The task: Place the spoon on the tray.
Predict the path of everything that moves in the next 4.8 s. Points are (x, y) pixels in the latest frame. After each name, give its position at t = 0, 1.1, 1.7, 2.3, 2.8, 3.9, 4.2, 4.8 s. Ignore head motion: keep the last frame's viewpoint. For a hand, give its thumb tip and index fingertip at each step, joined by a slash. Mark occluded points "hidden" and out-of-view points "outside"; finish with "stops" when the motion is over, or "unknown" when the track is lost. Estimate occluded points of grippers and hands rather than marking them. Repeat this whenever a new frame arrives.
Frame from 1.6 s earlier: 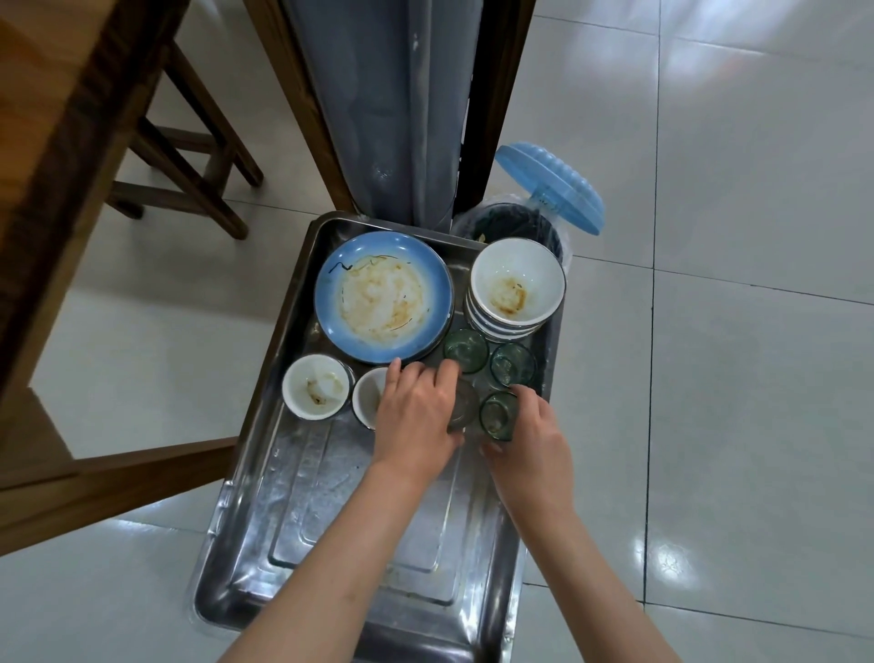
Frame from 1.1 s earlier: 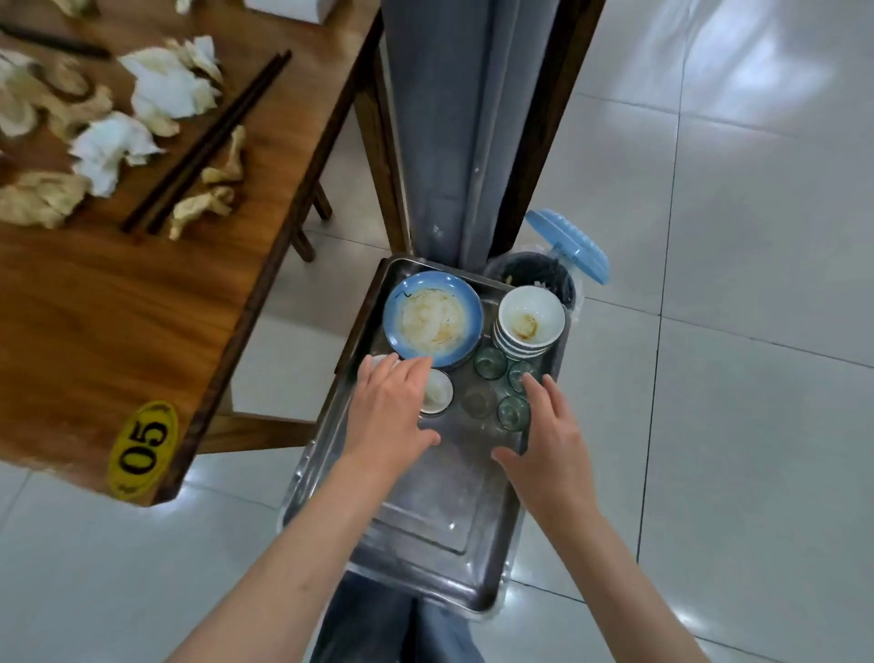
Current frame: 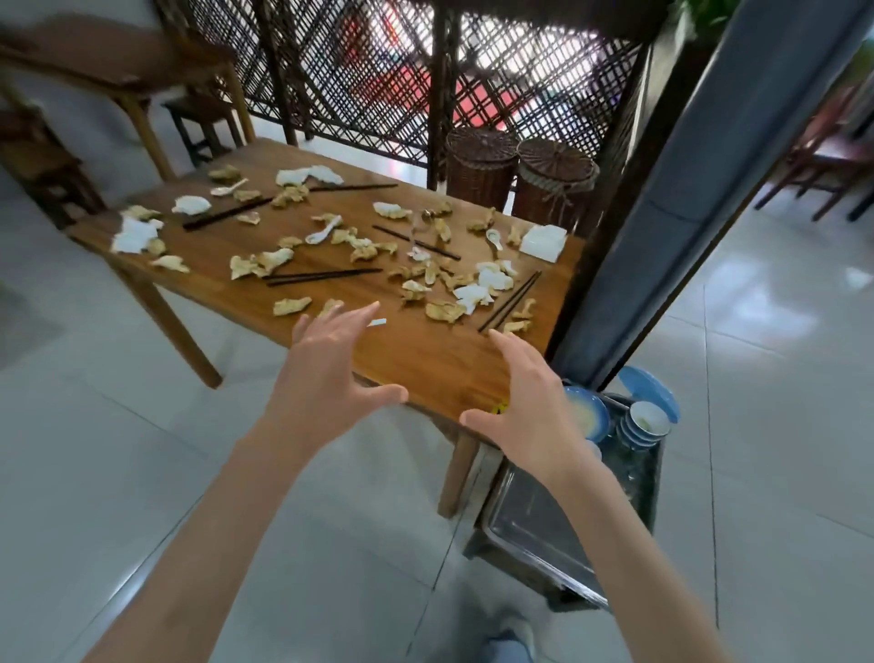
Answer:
white ceramic spoon: (376, 323) (376, 323) (376, 323) (356, 332) (361, 320) (339, 262) stops
white ceramic spoon: (322, 232) (322, 232) (322, 232) (322, 232) (322, 232) (330, 250) (329, 247) (318, 247)
left hand: (413, 386)/(381, 292) (261, 252)/(231, 219) (286, 253)/(289, 223) (301, 266)/(303, 244) (307, 260)/(307, 243) (344, 220)/(349, 224) (342, 219)/(343, 223) (310, 219)/(304, 223)
right hand: (457, 410)/(489, 323) (317, 272)/(322, 235) (339, 300)/(355, 287) (370, 326)/(373, 321) (377, 311)/(374, 314) (346, 261)/(344, 265) stops

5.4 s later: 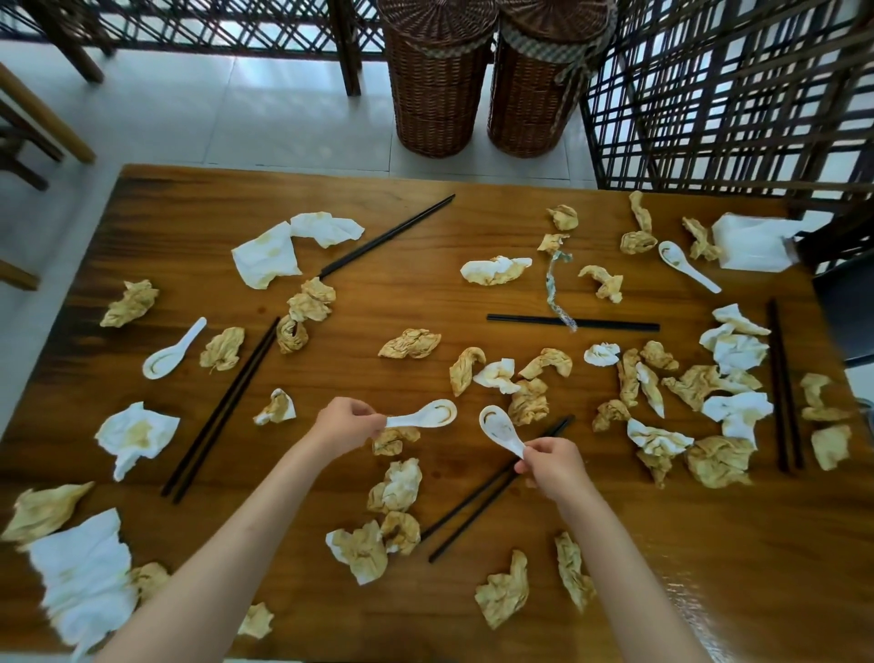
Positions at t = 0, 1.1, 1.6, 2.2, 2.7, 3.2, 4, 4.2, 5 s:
white ceramic spoon: (503, 432) (302, 410) (178, 349) (157, 354) (169, 361) (229, 354) (659, 480) (750, 475) (836, 350)
white ceramic spoon: (425, 417) (182, 382) (91, 354) (87, 348) (85, 352) (152, 338) (507, 403) (584, 388) (708, 280)
white ceramic spoon: (172, 351) (172, 351) (172, 351) (169, 358) (179, 365) (240, 357) (652, 477) (740, 472) (824, 353)
left hand: (385, 418)/(385, 427) (146, 423)/(154, 429) (56, 391)/(62, 397) (55, 386)/(59, 390) (51, 392)/(55, 395) (115, 378)/(119, 380) (475, 449)/(475, 453) (555, 430)/(559, 437) (693, 310)/(693, 314)
right hand: (526, 447)/(519, 446) (328, 424)/(324, 419) (205, 338)/(225, 348) (179, 335)/(186, 334) (196, 344)/(201, 346) (268, 369)/(263, 367) (672, 512)/(674, 512) (762, 508)/(764, 508) (848, 370)/(850, 368)

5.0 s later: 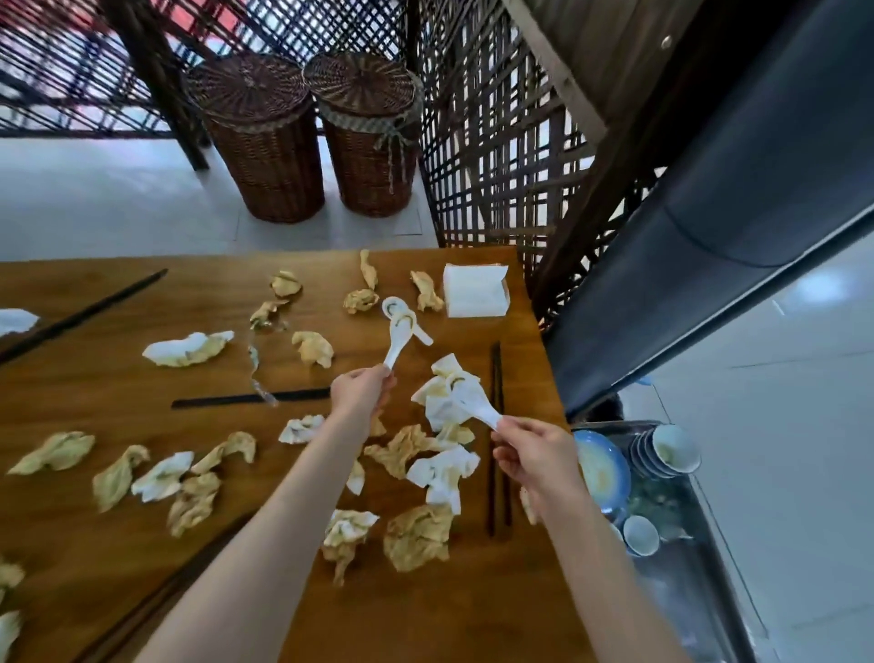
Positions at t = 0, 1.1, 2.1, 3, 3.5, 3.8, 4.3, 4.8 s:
white ceramic spoon: (475, 402) (497, 355) (559, 392) (770, 576) (690, 604) (660, 602) (645, 608) (644, 609)
white ceramic spoon: (399, 336) (407, 315) (470, 340) (694, 555) (628, 609) (594, 588) (594, 589) (603, 597)
white ceramic spoon: (475, 405) (494, 362) (554, 394) (759, 572) (686, 603) (658, 602) (643, 609) (642, 610)
white ceramic spoon: (407, 320) (406, 322) (466, 343) (689, 555) (627, 611) (594, 590) (596, 591) (606, 599)
left hand: (387, 370)/(388, 373) (418, 327)/(413, 350) (482, 368)/(468, 372) (705, 587)/(703, 591) (635, 639)/(630, 640) (600, 611)/(584, 613) (597, 611)/(585, 618) (586, 627)/(576, 617)
right hand: (497, 420)/(496, 418) (515, 378)/(514, 376) (565, 416)/(565, 414) (760, 588)/(762, 587) (688, 618)/(692, 618) (660, 620)/(660, 618) (643, 628)/(647, 624) (641, 631)/(640, 628)

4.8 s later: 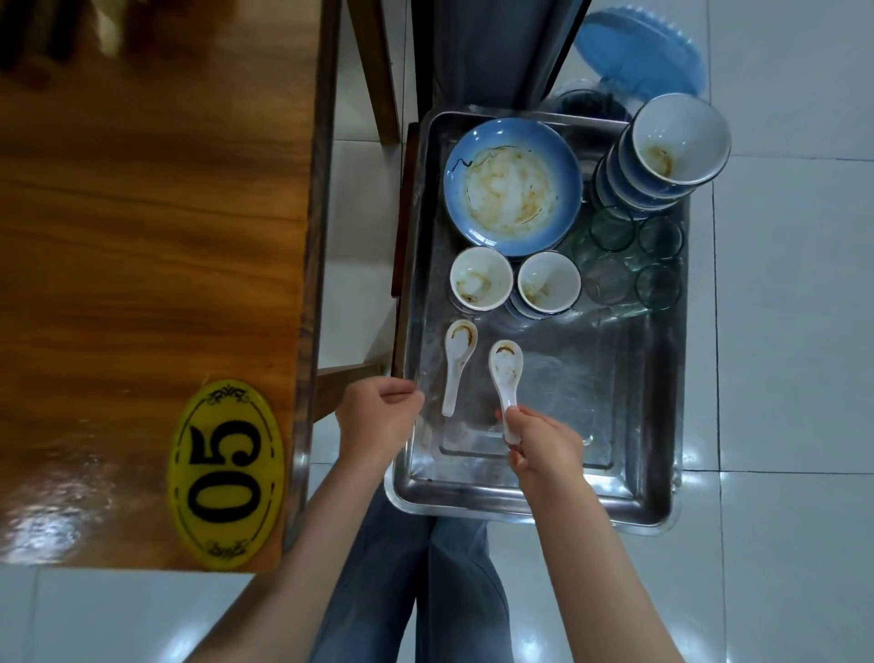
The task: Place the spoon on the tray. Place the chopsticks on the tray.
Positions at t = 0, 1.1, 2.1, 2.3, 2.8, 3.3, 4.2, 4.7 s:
white ceramic spoon: (507, 381) (461, 358) (477, 405) (477, 405) (477, 405) hidden hidden hidden
white ceramic spoon: (507, 384) (461, 361) (478, 408) (478, 408) (478, 408) hidden hidden hidden
left hand: (419, 391)/(413, 379) (415, 389)/(413, 376) (569, 406)/(564, 385) (630, 375)/(626, 334) unknown
right hand: (502, 412)/(503, 410) (459, 390)/(465, 388) (631, 398)/(661, 386) (759, 367)/(837, 343) unknown

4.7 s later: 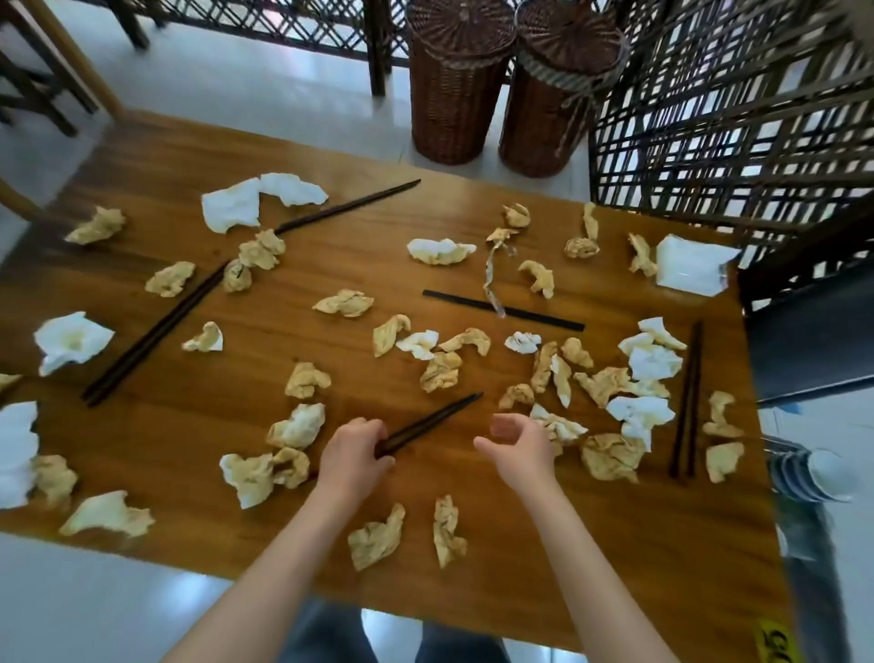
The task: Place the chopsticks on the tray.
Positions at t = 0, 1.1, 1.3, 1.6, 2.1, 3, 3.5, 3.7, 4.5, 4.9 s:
pair of black chopsticks: (399, 437) (396, 439) (396, 437) (402, 428) (452, 400) (260, 364) (250, 362) (251, 362) (262, 350) (272, 350)
pair of black chopsticks: (157, 332) (157, 332) (157, 332) (157, 332) (157, 332) (164, 330) (167, 332) (165, 340) (247, 344) (276, 347)
left hand: (396, 454)/(388, 431) (387, 435)/(384, 428) (381, 435)/(382, 427) (396, 427)/(390, 418) (438, 409)/(438, 397) (134, 361)/(118, 340) (121, 356)/(122, 351) (121, 362)/(123, 360) (186, 366)/(192, 354) (205, 371)/(214, 359)
right hand: (474, 435)/(492, 414) (486, 419)/(501, 405) (487, 422)/(502, 407) (489, 406)/(496, 398) (479, 358)/(474, 360) (301, 322)/(293, 324) (292, 318)/(286, 321) (291, 318)/(285, 321) (299, 311)/(297, 312) (315, 317)/(302, 314)

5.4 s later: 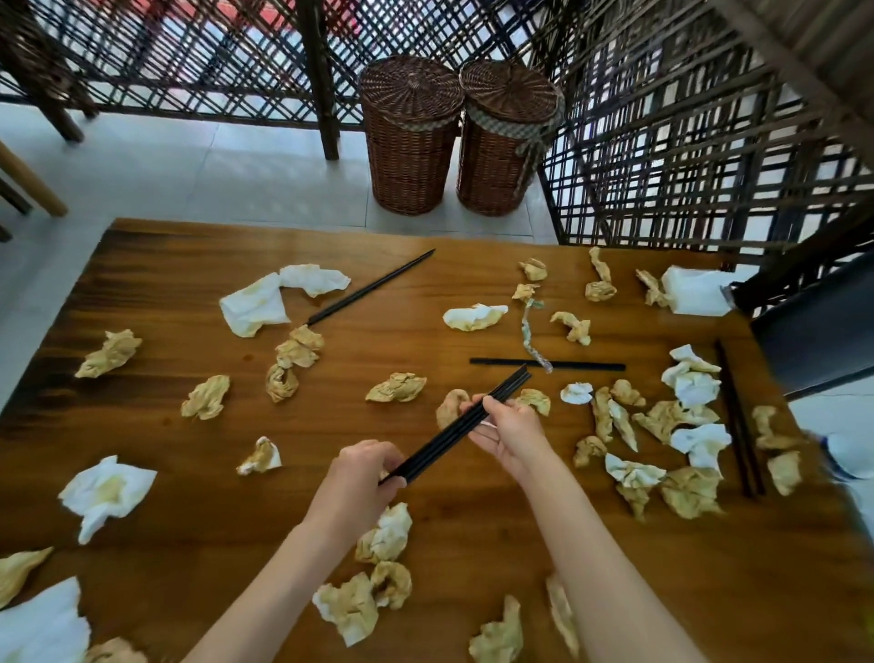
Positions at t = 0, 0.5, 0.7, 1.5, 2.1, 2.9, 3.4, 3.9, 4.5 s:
pair of black chopsticks: (451, 439) (586, 417) (600, 415) (598, 411) (598, 412) (609, 411) (618, 413) (628, 433) (627, 486)
pair of black chopsticks: (445, 436) (597, 407) (613, 403) (611, 398) (611, 400) (624, 399) (633, 400) (641, 423) (639, 483)
pair of black chopsticks: (548, 364) (548, 364) (546, 367) (542, 369) (537, 371) (525, 372) (520, 375) (532, 384) (506, 441)
left hand: (404, 473)/(408, 459) (502, 374)/(497, 362) (483, 361)/(479, 348) (478, 361)/(473, 355) (474, 365)/(469, 360) (561, 367)/(560, 347) (556, 372)/(555, 364) (551, 405)/(564, 390) (512, 477)/(536, 459)
right hand: (481, 399)/(470, 398) (613, 376)/(604, 378) (625, 373)/(616, 375) (623, 371)/(613, 372) (623, 374)/(612, 376) (635, 374)/(623, 376) (642, 376)/(633, 377) (645, 386)/(636, 390) (654, 437)/(644, 442)

